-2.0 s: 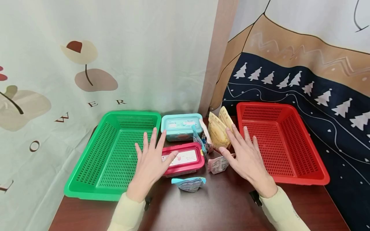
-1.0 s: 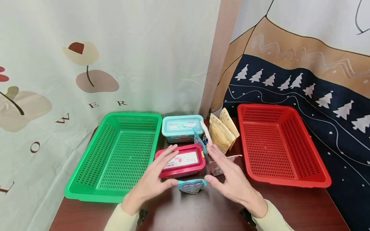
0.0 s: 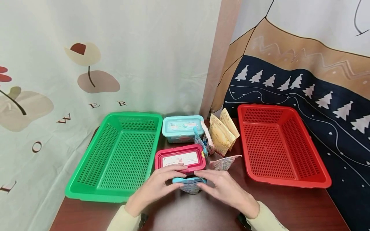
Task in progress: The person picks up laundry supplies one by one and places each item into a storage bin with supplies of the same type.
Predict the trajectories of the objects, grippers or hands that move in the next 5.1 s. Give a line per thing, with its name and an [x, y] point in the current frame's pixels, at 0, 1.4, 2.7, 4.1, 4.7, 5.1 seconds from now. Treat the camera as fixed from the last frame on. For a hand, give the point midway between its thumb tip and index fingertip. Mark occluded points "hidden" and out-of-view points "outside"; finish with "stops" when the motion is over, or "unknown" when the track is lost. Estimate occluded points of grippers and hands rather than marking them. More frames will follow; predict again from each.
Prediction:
blue laundry pod pouch: [190, 185] [212, 178] [273, 132] [266, 124] [266, 125] [266, 132]
left hand: [180, 182] [199, 170] [268, 118] [253, 118] [252, 119] [258, 109]
right hand: [191, 181] [217, 167] [287, 118] [269, 116] [265, 118] [274, 116]

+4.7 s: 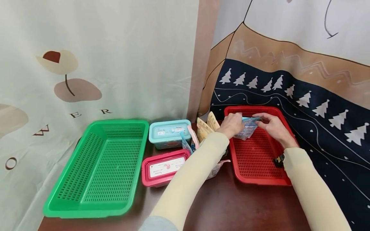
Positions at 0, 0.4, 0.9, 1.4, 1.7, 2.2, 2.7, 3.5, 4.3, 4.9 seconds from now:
blue laundry pod pouch: [247, 128] [244, 137] stops
red plastic basket: [260, 148] [260, 148] [260, 148] [260, 148] [266, 148] [266, 151] [268, 159] stops
left hand: [238, 121] [242, 110] [227, 111] [205, 124] [197, 132] [186, 138] [181, 143] [185, 148] [196, 158] [201, 163]
right hand: [250, 119] [259, 116] [275, 128] [292, 141] [288, 142] [289, 146] [291, 153] [297, 142] [241, 145] [215, 157]

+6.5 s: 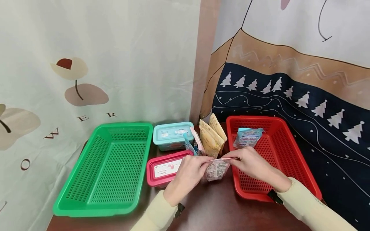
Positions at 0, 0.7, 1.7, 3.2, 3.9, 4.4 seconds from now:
pink laundry pod pouch: [217, 169] [222, 165] [249, 149] [252, 147] stops
left hand: [208, 161] [211, 154] [243, 135] [245, 137] [243, 138] [246, 134]
right hand: [220, 161] [228, 155] [261, 138] [260, 141] [256, 141] [261, 139]

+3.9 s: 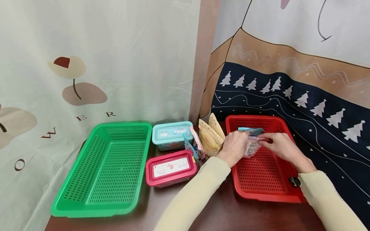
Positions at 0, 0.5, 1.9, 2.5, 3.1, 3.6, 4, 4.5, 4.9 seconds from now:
left hand: [242, 137] [246, 134] [183, 129] [180, 131] [181, 137] [182, 139] [183, 142] [182, 141] [185, 138]
right hand: [256, 141] [260, 138] [229, 142] [195, 152] [187, 153] [186, 151] [186, 151] [192, 148] [197, 145]

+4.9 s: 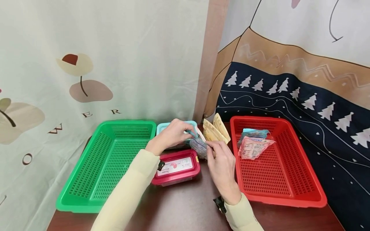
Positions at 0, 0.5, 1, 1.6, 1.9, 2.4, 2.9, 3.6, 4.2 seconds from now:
blue laundry pod pouch: [198, 146] [202, 148] [210, 151] [227, 158] [236, 159] [250, 159] [262, 158] [264, 155] [259, 155]
left hand: [189, 137] [194, 137] [202, 139] [216, 149] [228, 149] [244, 147] [255, 147] [259, 147] [251, 147]
right hand: [202, 145] [211, 142] [222, 147] [241, 152] [252, 152] [269, 150] [282, 147] [280, 144] [271, 150]

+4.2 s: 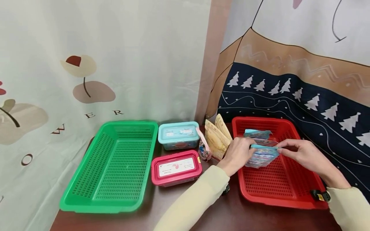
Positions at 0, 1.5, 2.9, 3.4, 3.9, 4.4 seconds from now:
left hand: [253, 148] [256, 151] [202, 137] [197, 136] stops
right hand: [274, 151] [274, 150] [234, 151] [213, 149] [203, 145] [200, 145]

